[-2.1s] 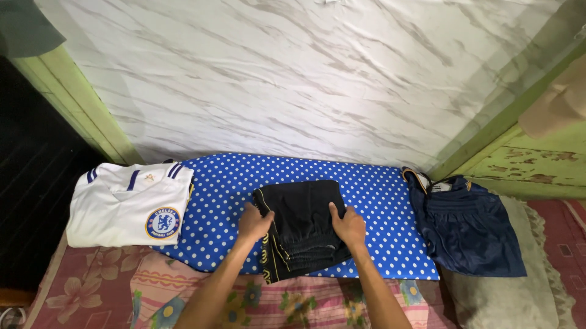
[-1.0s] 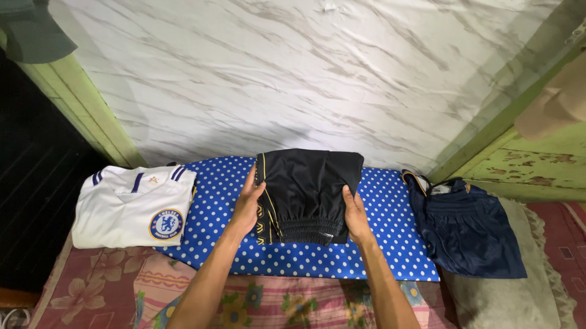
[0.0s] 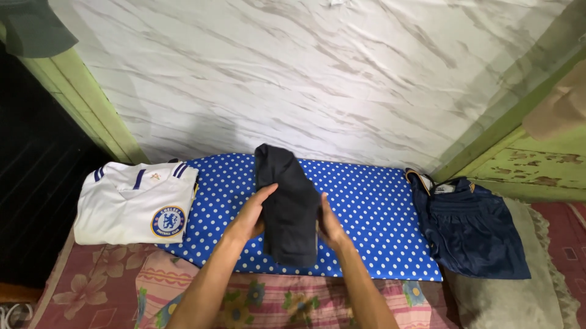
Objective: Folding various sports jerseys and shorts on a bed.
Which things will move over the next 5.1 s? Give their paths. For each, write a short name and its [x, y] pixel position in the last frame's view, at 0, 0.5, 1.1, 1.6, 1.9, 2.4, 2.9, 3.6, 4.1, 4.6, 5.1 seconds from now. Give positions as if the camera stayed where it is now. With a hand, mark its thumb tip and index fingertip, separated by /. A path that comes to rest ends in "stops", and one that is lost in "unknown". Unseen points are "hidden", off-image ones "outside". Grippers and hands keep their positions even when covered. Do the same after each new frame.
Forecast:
black shorts with yellow trim: [288, 208] [298, 203] [302, 198] [299, 194] [304, 167] [294, 219] [294, 222] [295, 218] [303, 200] [257, 191] [146, 195]
left hand: [274, 186]/[288, 188] [265, 192]/[265, 193] [253, 180]/[271, 183] [257, 176]/[267, 174] [261, 165]/[263, 157] [242, 233]/[259, 232] [260, 197]/[257, 203] [270, 203]/[278, 196] [269, 187]/[273, 166] [219, 181]/[222, 157] [95, 181]/[100, 158]
right hand: [325, 195]/[306, 201] [341, 183]/[325, 186] [348, 184]/[341, 183] [346, 180]/[343, 181] [345, 173]/[341, 177] [346, 237]/[333, 237] [321, 205]/[329, 224] [332, 202]/[329, 198] [350, 190]/[345, 180] [306, 173]/[302, 163] [202, 168]/[197, 160]

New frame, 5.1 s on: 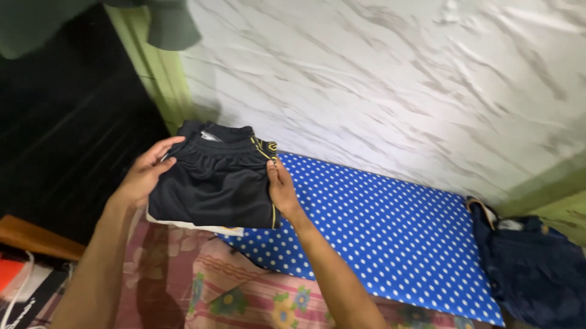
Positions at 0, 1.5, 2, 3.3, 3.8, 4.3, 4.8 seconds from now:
black shorts with yellow trim: [216, 179] [190, 183] stops
navy shorts with number 22: [540, 279] [540, 279] [540, 279] outside [573, 247] [528, 226] [502, 232]
left hand: [176, 160]/[183, 139] [257, 168]/[264, 159] [386, 220]/[395, 214] [487, 269]/[494, 264] [421, 204]/[424, 194] [378, 180]/[387, 182] [387, 186]/[372, 172]
right hand: [269, 162]/[263, 153] [325, 191]/[329, 181] [456, 241]/[460, 233] [564, 268]/[572, 270] [524, 217]/[531, 221] [459, 193]/[472, 191] [419, 190]/[412, 172]

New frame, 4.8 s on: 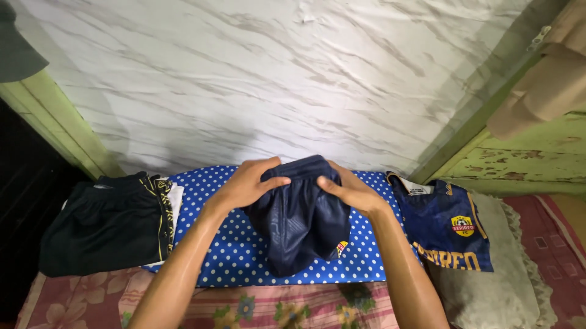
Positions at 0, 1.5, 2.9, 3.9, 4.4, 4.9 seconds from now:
navy shorts with number 22: [300, 212] [288, 151] [274, 212] [294, 211] [276, 183] [287, 166]
left hand: [289, 182]/[278, 171] [235, 97]/[219, 77] [270, 155]/[287, 134] [258, 213]/[251, 187] [232, 132]/[219, 112] [235, 94]/[226, 72]
right hand: [318, 180]/[315, 163] [384, 116]/[392, 102] [281, 210]/[276, 176] [323, 144]/[341, 136] [360, 121]/[375, 119] [379, 110]/[392, 109]

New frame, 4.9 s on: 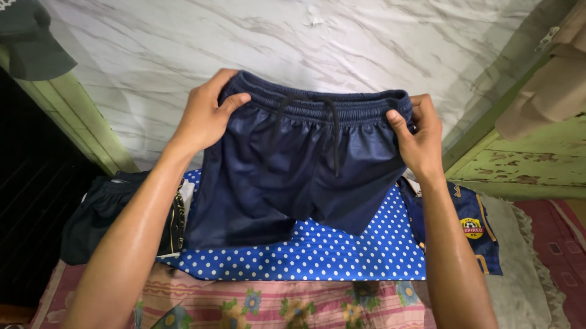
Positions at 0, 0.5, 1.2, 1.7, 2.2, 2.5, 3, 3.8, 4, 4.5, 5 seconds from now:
navy shorts with number 22: [298, 164] [297, 172] [298, 216] [281, 208] [291, 159] [305, 133] [302, 175] [286, 217] [287, 218] [287, 221] [290, 225]
left hand: [248, 96]/[240, 75] [246, 105]/[244, 89] [301, 182]/[298, 171] [236, 163]/[239, 154] [238, 99]/[239, 89] [241, 74]/[239, 65] [216, 167]/[224, 159] [213, 264]/[219, 253] [226, 270]/[226, 259] [236, 276]/[243, 266] [259, 230]/[257, 208]
right hand: [388, 111]/[401, 110] [385, 124]/[391, 120] [303, 182]/[309, 169] [352, 233]/[361, 223] [414, 146]/[410, 141] [439, 121]/[438, 113] [395, 188]/[386, 178] [388, 264]/[368, 245] [392, 266]/[369, 242] [347, 255]/[345, 232] [320, 225]/[323, 206]

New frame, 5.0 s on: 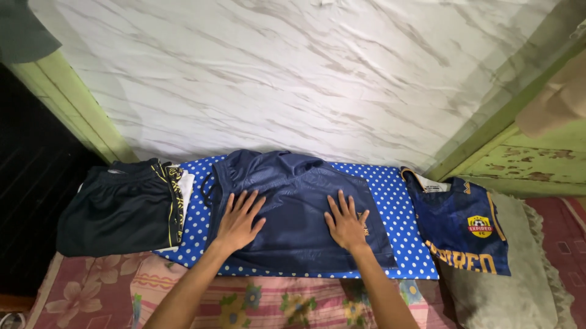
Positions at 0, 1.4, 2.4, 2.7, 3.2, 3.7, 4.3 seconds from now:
navy shorts with number 22: [295, 215] [292, 217] [292, 214] [292, 219] [307, 226] stops
left hand: [264, 218]/[263, 196] [242, 164]/[236, 151] [253, 143]/[259, 126] [258, 173]/[297, 151] [277, 241]/[299, 230] [269, 236]/[269, 206] [264, 223]/[278, 210]
right hand: [326, 215]/[329, 196] [338, 208]/[344, 191] [338, 209]/[344, 190] [333, 187]/[336, 159] [283, 201]/[283, 177] [309, 187]/[307, 178] [314, 165]/[319, 163]

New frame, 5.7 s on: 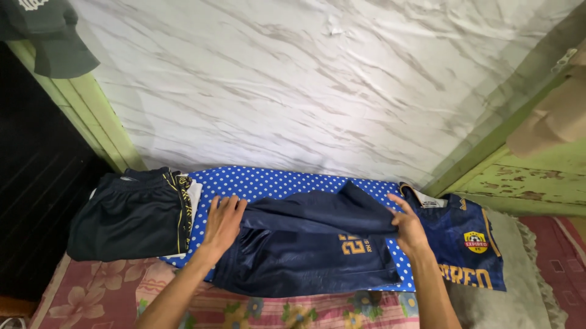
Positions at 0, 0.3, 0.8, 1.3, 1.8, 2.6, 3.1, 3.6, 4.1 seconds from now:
left hand: [235, 222]/[241, 204] [233, 243]/[247, 227] [238, 204]/[235, 188] [235, 203]/[235, 188] [214, 235]/[239, 211] [247, 244]/[243, 220] [255, 223]/[250, 207] [252, 232]/[248, 209] [252, 232]/[248, 209]
right hand: [394, 223]/[390, 196] [391, 244]/[378, 225] [382, 230]/[378, 222] [366, 229]/[372, 210] [396, 239]/[391, 225] [355, 252]/[359, 230] [340, 234]/[347, 213] [369, 220]/[376, 209] [365, 216]/[375, 211]

